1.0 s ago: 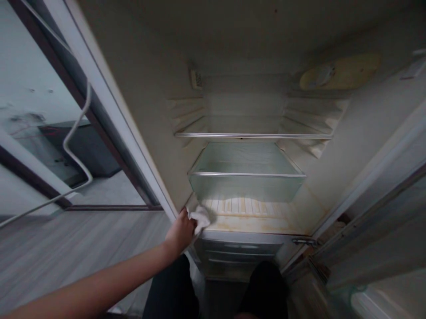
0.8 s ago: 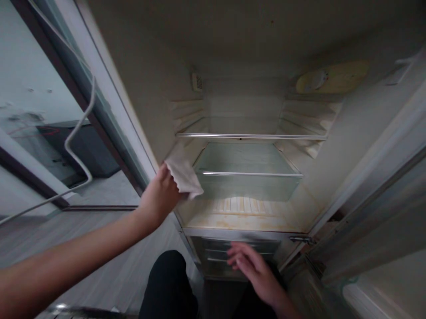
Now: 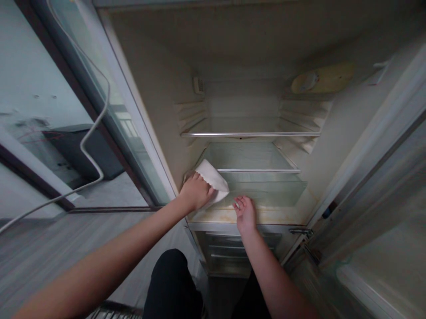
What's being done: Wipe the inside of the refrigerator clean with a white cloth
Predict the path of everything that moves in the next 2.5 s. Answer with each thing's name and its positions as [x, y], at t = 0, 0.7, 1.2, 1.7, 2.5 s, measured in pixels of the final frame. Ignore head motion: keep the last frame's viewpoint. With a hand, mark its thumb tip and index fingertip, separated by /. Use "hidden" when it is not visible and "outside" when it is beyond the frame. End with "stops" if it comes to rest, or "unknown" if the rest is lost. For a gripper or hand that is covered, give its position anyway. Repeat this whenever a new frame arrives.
white cloth: [212, 181] [211, 215] [229, 214] [266, 201] [256, 216]
clear plastic crisper drawer: [248, 188] [249, 198] [250, 196] [246, 198] [244, 200]
left hand: [215, 187]/[208, 186] [229, 193]/[228, 194] [256, 205]/[246, 224] [280, 206]/[284, 206] [273, 221]/[283, 218]
right hand: [243, 197]/[244, 198] [243, 220]/[244, 222] [243, 221]/[244, 219] [250, 233]/[247, 232] [267, 217]/[274, 203]

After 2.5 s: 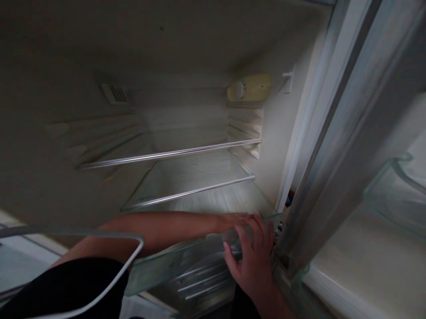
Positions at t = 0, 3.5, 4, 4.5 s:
white cloth: [225, 237] [179, 251] hidden hidden
left hand: [242, 238]/[252, 229] [194, 244]/[194, 237] unknown
right hand: [231, 245]/[234, 227] [225, 229]/[226, 228] [224, 240]/[225, 223] [223, 242]/[225, 223]

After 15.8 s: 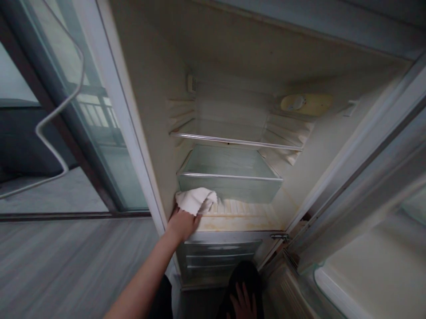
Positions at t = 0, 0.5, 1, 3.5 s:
white cloth: [196, 200] [205, 223] [259, 223] hidden
left hand: [201, 216]/[197, 214] [208, 230]/[211, 217] [265, 238]/[266, 218] unknown
right hand: [231, 313]/[228, 298] [229, 317]/[228, 301] outside/[227, 302] outside

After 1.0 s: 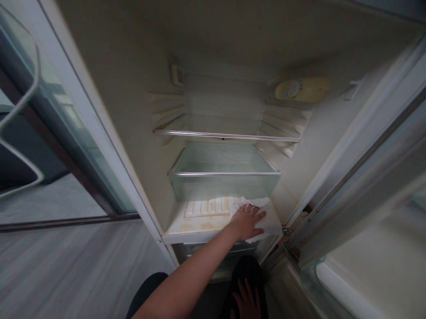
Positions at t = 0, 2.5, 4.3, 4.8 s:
white cloth: [258, 219] hidden outside outside
right hand: [234, 312]/[231, 296] outside unknown

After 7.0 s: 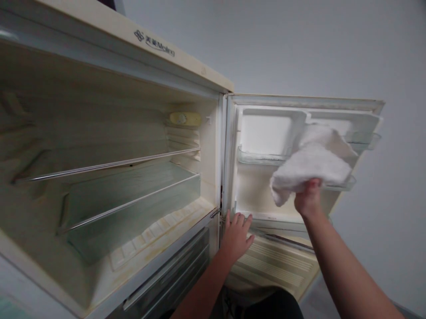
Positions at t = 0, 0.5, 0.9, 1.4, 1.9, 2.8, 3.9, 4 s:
white cloth: [311, 166] [251, 162] [259, 166] [263, 166] [260, 165] [249, 159] [238, 127] [241, 125]
refrigerator door with clear shelves: [295, 167] [296, 168] [300, 171] [303, 171] [304, 171] [304, 172] [302, 170] [301, 170]
left hand: [254, 236]/[252, 217] [258, 233]/[254, 225] [256, 234]/[253, 225] [255, 236]/[251, 226] [254, 237]/[250, 228] [255, 238]/[251, 227] [252, 237]/[249, 228] [251, 237]/[248, 229]
right hand: [308, 176]/[293, 161] [232, 159]/[244, 157] [249, 165]/[256, 165] [253, 165]/[272, 166] [252, 165]/[271, 165] [252, 159]/[254, 157] [214, 123]/[222, 113] [220, 120]/[229, 111]

